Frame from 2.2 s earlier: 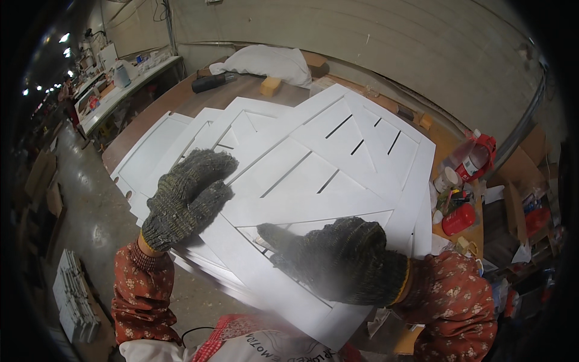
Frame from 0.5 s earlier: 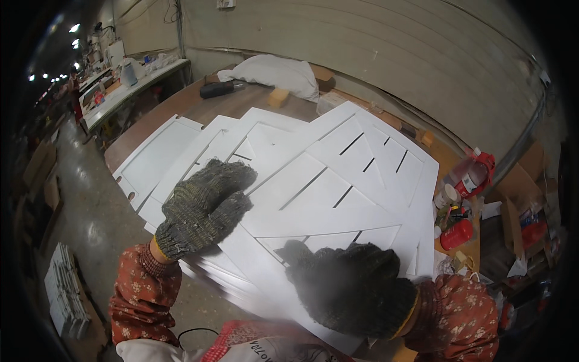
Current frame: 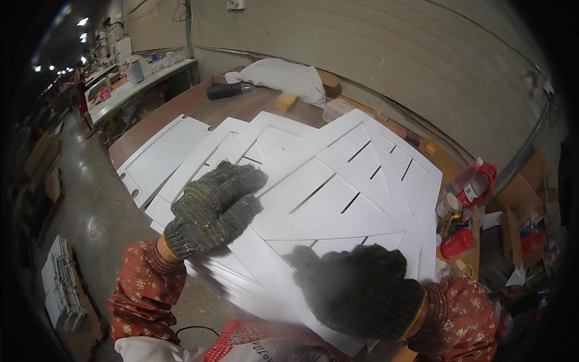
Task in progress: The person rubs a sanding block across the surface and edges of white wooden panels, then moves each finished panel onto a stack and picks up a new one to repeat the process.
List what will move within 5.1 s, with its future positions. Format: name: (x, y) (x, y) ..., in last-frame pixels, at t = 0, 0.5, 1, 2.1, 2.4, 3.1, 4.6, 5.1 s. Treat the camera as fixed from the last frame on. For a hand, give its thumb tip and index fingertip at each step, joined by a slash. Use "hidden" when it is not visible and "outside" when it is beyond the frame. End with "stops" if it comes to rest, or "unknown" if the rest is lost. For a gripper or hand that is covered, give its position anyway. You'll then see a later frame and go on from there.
white grooved wooden panel: (344, 205) (350, 205) (344, 206) (350, 204) (346, 205) (356, 204) (343, 201) (345, 201)
thin metal scraper blade: (287, 257) (286, 251) (283, 245) hidden hidden hidden hidden (281, 236)
right hand: (312, 288)/(313, 271) (311, 279)/(309, 265) (313, 276)/(313, 258) (310, 274)/(303, 247) (297, 263)/(310, 261) (322, 267)/(315, 241) (303, 254)/(293, 228) (317, 245)/(295, 225)

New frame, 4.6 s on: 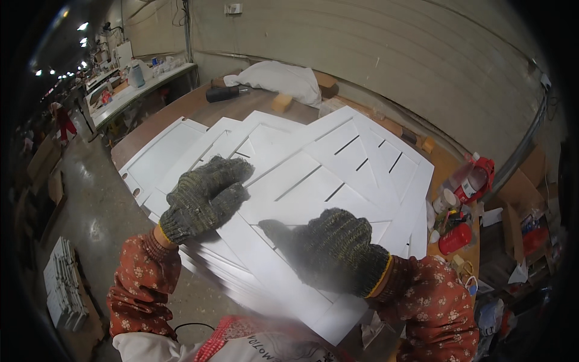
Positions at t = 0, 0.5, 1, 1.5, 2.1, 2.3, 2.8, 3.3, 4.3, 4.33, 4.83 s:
thin metal scraper blade: hidden (270, 227) hidden hidden hidden hidden hidden hidden (252, 224) (250, 224) (266, 226)
right hand: (291, 245)/(282, 220) (305, 236)/(284, 217) (292, 232)/(268, 214) (306, 244)/(282, 225) (296, 244)/(285, 231) (288, 240)/(286, 229) (298, 240)/(290, 223) (298, 233)/(278, 214) (283, 232)/(268, 218) (284, 233)/(270, 219) (297, 237)/(285, 225)

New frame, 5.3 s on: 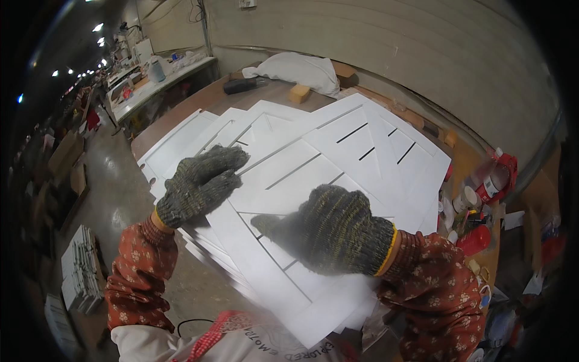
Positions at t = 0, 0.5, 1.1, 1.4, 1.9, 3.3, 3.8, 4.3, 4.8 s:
white grooved wooden panel: (329, 182) (331, 181) (333, 182) (330, 182) (334, 180) (326, 188) (311, 179) (328, 176) (338, 181)
thin metal scraper blade: hidden hidden (261, 227) hidden hidden (303, 217) (261, 217) (290, 216) (287, 209)
left hand: (232, 175)/(243, 155) (232, 174)/(243, 154) (237, 181)/(243, 158) (237, 177)/(245, 153) (240, 176)/(246, 154) (245, 178)/(249, 156) (231, 179)/(236, 161) (262, 167)/(265, 153) (267, 167)/(268, 147)
right hand: (292, 230)/(281, 215) (298, 232)/(279, 216) (295, 235)/(271, 214) (295, 234)/(275, 212) (291, 230)/(273, 211) (321, 232)/(306, 207) (289, 236)/(271, 217) (306, 221)/(292, 203) (303, 215)/(285, 201)

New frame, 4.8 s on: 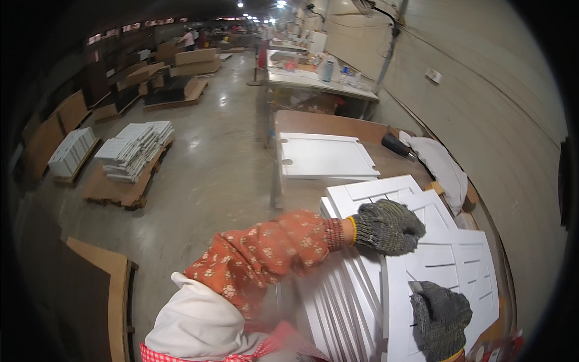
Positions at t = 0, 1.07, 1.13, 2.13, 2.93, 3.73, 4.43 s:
white grooved wooden panel: (443, 288) (456, 296) (461, 305) (448, 293) stops
thin metal scraper blade: (415, 287) outside outside (442, 346) (435, 297) (419, 302) hidden
left hand: (412, 246)/(416, 230) outside/(417, 343) outside/(408, 339) (358, 288)/(402, 266) (382, 325)/(408, 289) (378, 307)/(404, 285) (374, 320)/(404, 283)
right hand: (420, 297)/(421, 282) outside outside (444, 359)/(456, 342) (432, 318)/(442, 301) (428, 317)/(433, 300) (427, 316)/(427, 311)

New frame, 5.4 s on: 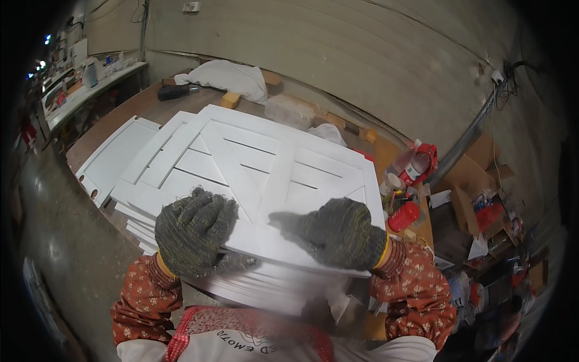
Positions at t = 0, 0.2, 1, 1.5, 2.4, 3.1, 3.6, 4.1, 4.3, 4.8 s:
white grooved wooden panel: (278, 177) (277, 175) (277, 180) (277, 176) (279, 178) (292, 177) (300, 180) (308, 183) (308, 182) (270, 177)
thin metal scraper blade: (274, 224) (274, 215) (291, 173) (286, 208) (330, 294) stops
dark gray sanding pad: hidden hidden hidden hidden (360, 282) (359, 266) (354, 275) (384, 263) (408, 251) (379, 178)
left hand: (245, 255)/(230, 203) (245, 250)/(229, 204) (240, 246)/(231, 204) (246, 254)/(228, 203) (216, 237)/(214, 193) (228, 223)/(223, 185) unknown
right hand: (290, 232)/(278, 209) (287, 230)/(275, 209) (296, 185)/(292, 168) (304, 229)/(298, 202) (369, 285)/(384, 276) (353, 280)/(375, 265) (344, 289)/(358, 270) (373, 274)/(398, 259) (396, 266)/(426, 247) (374, 221)/(400, 173)

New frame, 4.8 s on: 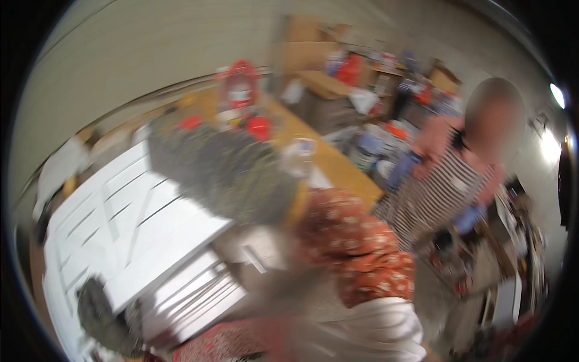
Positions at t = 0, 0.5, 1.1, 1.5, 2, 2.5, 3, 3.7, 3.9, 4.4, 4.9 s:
white grooved wooden panel: (122, 226) (106, 221) (108, 217) (113, 205) (94, 275) (94, 275) (94, 275) (110, 234) (108, 229) (117, 230) (118, 230)
dark gray sanding pad: (165, 156) (120, 234) (125, 245) (120, 243) (114, 241) (111, 244) (120, 246) (110, 200) (115, 225) (121, 247) (127, 162)
left hand: (125, 305)/(91, 282) (160, 296)/(110, 274) (162, 295)/(112, 273) (143, 295)/(100, 274) (165, 286)/(116, 250) (178, 254)/(131, 228) (165, 256)/(133, 229) (134, 296)/(112, 281) (131, 295)/(106, 277) stops
right hand: (201, 189)/(175, 135) (146, 249)/(107, 198) (149, 245)/(112, 222) (129, 251)/(96, 202) (144, 272)/(105, 215) (148, 272)/(92, 214) (142, 278)/(90, 218) (121, 242)/(92, 195) (129, 262)/(86, 215) (125, 257)/(88, 223) (125, 191)/(102, 150)

